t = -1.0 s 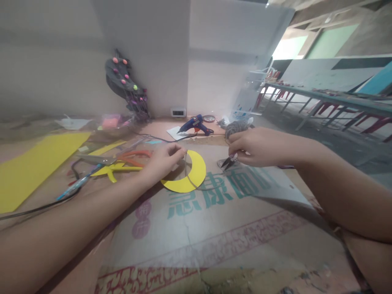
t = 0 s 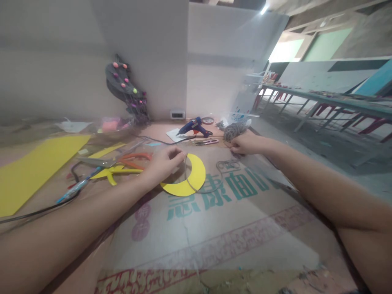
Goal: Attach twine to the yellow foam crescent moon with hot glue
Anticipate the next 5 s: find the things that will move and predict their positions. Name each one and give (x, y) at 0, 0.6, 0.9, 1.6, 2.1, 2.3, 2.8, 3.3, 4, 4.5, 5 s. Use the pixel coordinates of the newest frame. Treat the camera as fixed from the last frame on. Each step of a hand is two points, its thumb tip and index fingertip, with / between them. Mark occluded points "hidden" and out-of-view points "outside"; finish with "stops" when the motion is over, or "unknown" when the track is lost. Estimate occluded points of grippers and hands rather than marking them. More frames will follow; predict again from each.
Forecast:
blue hot glue gun: (194, 126) (194, 126) (194, 126) (194, 126) (194, 126) (194, 126) (205, 121) (223, 152) (215, 155) stops

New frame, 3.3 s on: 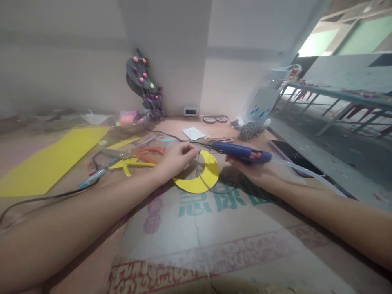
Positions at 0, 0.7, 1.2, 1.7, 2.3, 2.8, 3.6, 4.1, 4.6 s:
blue hot glue gun: (240, 153) (231, 156) stops
right hand: (227, 157)/(226, 157) (222, 161)/(223, 162) (220, 163)/(223, 161) (220, 163)/(224, 163) (221, 162)/(224, 162) (222, 162)/(225, 163) stops

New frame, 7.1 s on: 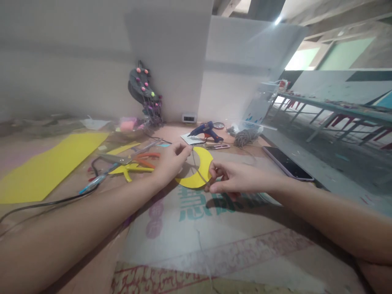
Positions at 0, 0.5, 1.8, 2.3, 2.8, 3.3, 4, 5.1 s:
yellow foam crescent moon: (205, 174) (205, 181) (208, 190) (209, 192) (211, 194) (212, 197) (210, 196) (213, 195)
gray twine strand: (200, 174) (209, 163) (208, 160) (209, 161) (209, 162) stops
left hand: (193, 147)/(189, 154) (197, 153)/(193, 159) (202, 161)/(197, 167) (203, 163)/(198, 169) (205, 165)/(201, 172) (206, 167)/(203, 174) (206, 166)/(202, 172) (206, 164)/(202, 171)
right hand: (207, 191)/(213, 181) (223, 155)/(221, 149) (213, 158)/(212, 158) (213, 157)/(212, 158) (213, 158)/(212, 159) (212, 159)/(211, 159) (210, 166)/(204, 161) (211, 164)/(205, 165)

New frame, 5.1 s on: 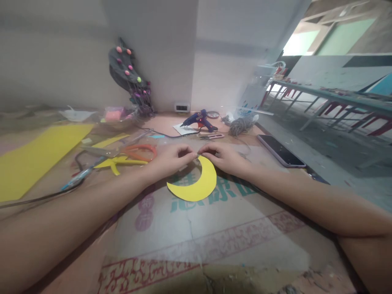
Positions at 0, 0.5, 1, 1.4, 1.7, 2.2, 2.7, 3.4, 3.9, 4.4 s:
yellow foam crescent moon: (206, 185) (206, 185) (206, 185) (205, 185) (205, 185) (205, 185) (204, 177) stops
gray twine strand: (200, 154) (201, 153) (201, 153) (200, 154) (201, 154) (200, 154) (199, 147) stops
left hand: (198, 154)/(195, 161) (198, 154)/(195, 161) (199, 154)/(196, 162) (199, 154)/(195, 162) (199, 154)/(195, 162) (199, 155)/(196, 162) (195, 148)/(191, 155) (193, 148)/(196, 145) (193, 148)/(194, 148) (194, 149)/(194, 150)
right hand: (204, 154)/(198, 155) (205, 151)/(199, 145) (204, 151)/(199, 145) (204, 152)/(198, 146) (204, 153)/(198, 145) (204, 153)/(198, 145) (206, 148)/(211, 156) (203, 152)/(207, 159) (203, 152)/(208, 159) (207, 148)/(200, 139)

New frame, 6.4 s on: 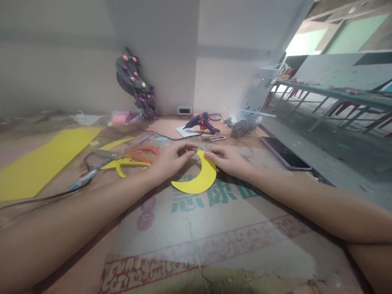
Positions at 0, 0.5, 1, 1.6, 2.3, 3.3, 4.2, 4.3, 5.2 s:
left hand: (195, 152)/(197, 148) (195, 152)/(196, 151) (194, 152)/(197, 147) (193, 151)/(198, 148) (194, 152)/(201, 151) (196, 154)/(198, 153) (193, 148)/(196, 151) (192, 146)/(195, 152) (187, 140)/(194, 150)

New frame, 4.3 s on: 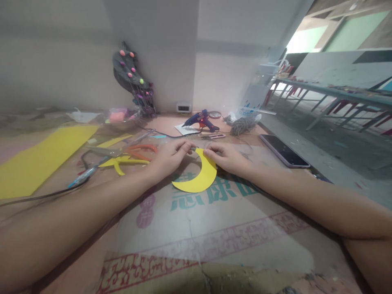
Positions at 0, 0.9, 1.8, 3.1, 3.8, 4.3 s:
small thread snips: (214, 136) (214, 136) (214, 136) (211, 135) (218, 122) (206, 144)
left hand: (192, 143)/(195, 149) (187, 138)/(194, 148) (190, 143)/(191, 148) (195, 148)/(194, 158) (195, 148)/(193, 159) (197, 151)/(192, 163)
right hand: (204, 151)/(210, 159) (204, 152)/(209, 161) (204, 152)/(209, 160) (214, 141)/(205, 138) (225, 132)/(218, 126) (213, 146)/(203, 144)

